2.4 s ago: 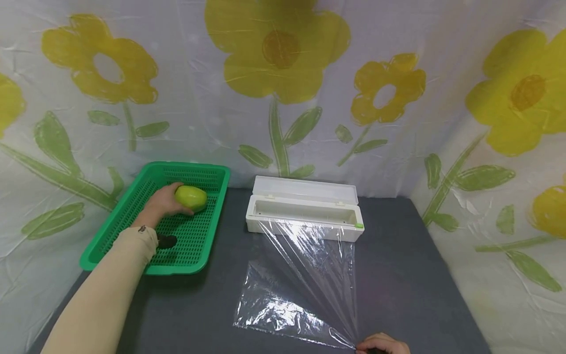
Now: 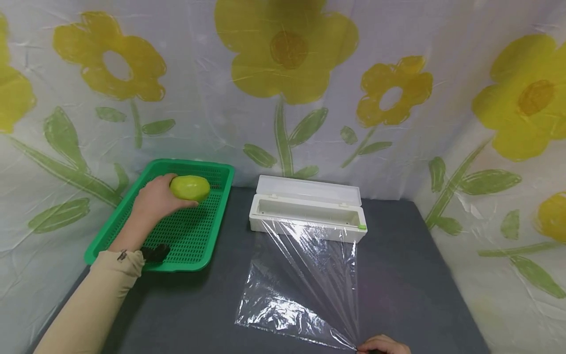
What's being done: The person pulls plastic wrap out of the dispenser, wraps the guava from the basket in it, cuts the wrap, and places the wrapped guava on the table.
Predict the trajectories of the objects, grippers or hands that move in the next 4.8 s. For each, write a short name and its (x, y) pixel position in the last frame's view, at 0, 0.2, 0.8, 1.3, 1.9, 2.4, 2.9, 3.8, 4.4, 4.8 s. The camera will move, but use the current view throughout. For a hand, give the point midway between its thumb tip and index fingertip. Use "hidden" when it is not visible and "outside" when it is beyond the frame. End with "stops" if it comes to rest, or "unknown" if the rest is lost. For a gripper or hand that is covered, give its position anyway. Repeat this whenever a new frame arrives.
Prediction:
green guava: (189, 188) (189, 189) (188, 192) (191, 195) (197, 197) (206, 202) (217, 207) (235, 217) (239, 222) (246, 227)
left hand: (184, 190) (183, 190) (184, 193) (186, 196) (191, 197) (199, 202) (209, 207) (228, 216) (232, 222) (239, 227)

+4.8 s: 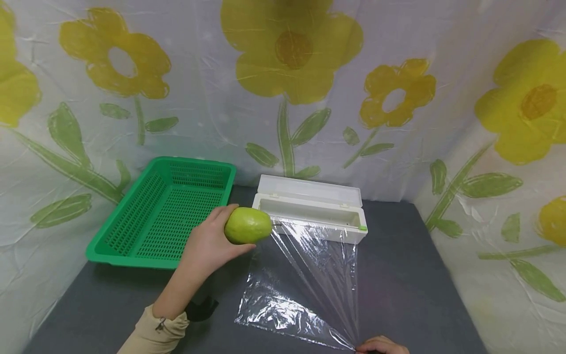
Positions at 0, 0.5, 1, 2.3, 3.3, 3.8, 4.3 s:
green guava: (248, 226) (258, 234) (267, 242) (306, 267) (306, 275) stops
left hand: (240, 226) (252, 233) (262, 241) (299, 267) (299, 275) (290, 274) (260, 306)

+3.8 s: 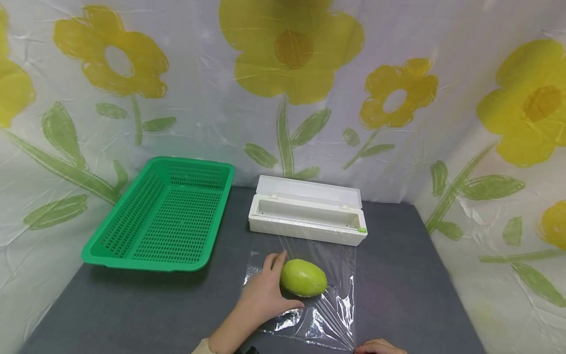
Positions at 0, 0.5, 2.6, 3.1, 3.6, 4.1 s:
clear plastic wrap sheet: (302, 295) (302, 294) (302, 288) (303, 283) (303, 278) (304, 275)
left hand: (289, 276) (258, 309) (237, 314) (240, 303) (240, 295) (244, 285)

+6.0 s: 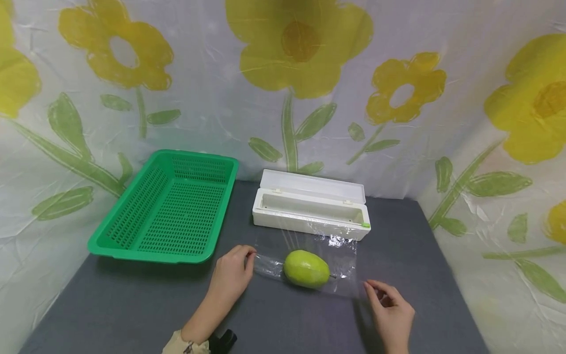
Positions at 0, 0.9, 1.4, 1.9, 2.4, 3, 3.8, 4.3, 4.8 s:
left hand: (250, 254) (254, 251) (255, 253) (258, 256) (260, 259) (263, 262) (262, 258) (259, 257) (302, 266)
right hand: (361, 283) (357, 273) (348, 273) (342, 274) (340, 275) (338, 275) (340, 280) stops

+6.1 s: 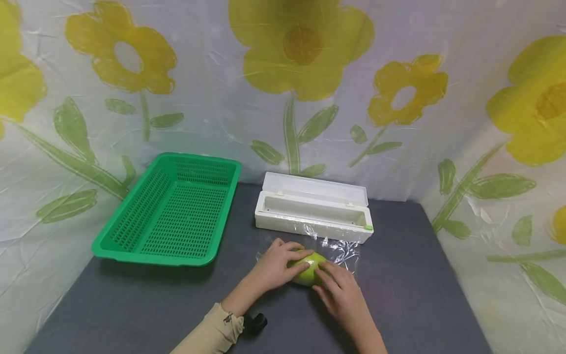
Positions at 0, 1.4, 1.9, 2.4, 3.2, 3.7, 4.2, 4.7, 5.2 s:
green guava: (308, 269) (308, 263) (308, 258) (310, 255) (306, 252) (308, 250) stops
clear plastic wrap sheet: (310, 258) (310, 252) (309, 254) (310, 253) (308, 252) (309, 250) stops
left hand: (306, 257) (301, 266) (298, 258) (299, 252) (300, 249) (300, 249) (301, 252) (302, 247) (301, 244)
right hand: (310, 277) (308, 271) (308, 264) (310, 257) (304, 255) (307, 251) stops

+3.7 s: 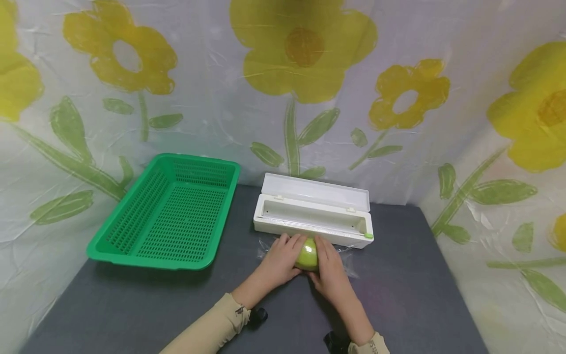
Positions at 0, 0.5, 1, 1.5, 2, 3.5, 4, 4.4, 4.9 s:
green guava: (307, 254) (307, 252) (307, 251) (308, 251) (308, 249) (312, 240) (311, 238) (313, 235) (314, 232)
clear plastic wrap sheet: (308, 254) (308, 251) (308, 250) (309, 250) (308, 248) (312, 239) (311, 237) (313, 234) (314, 231)
left hand: (299, 252) (301, 256) (301, 251) (300, 247) (299, 246) (303, 238) (302, 235) (303, 232) (303, 227)
right hand: (306, 254) (307, 253) (306, 250) (307, 251) (309, 250) (309, 240) (310, 237) (315, 236) (315, 232)

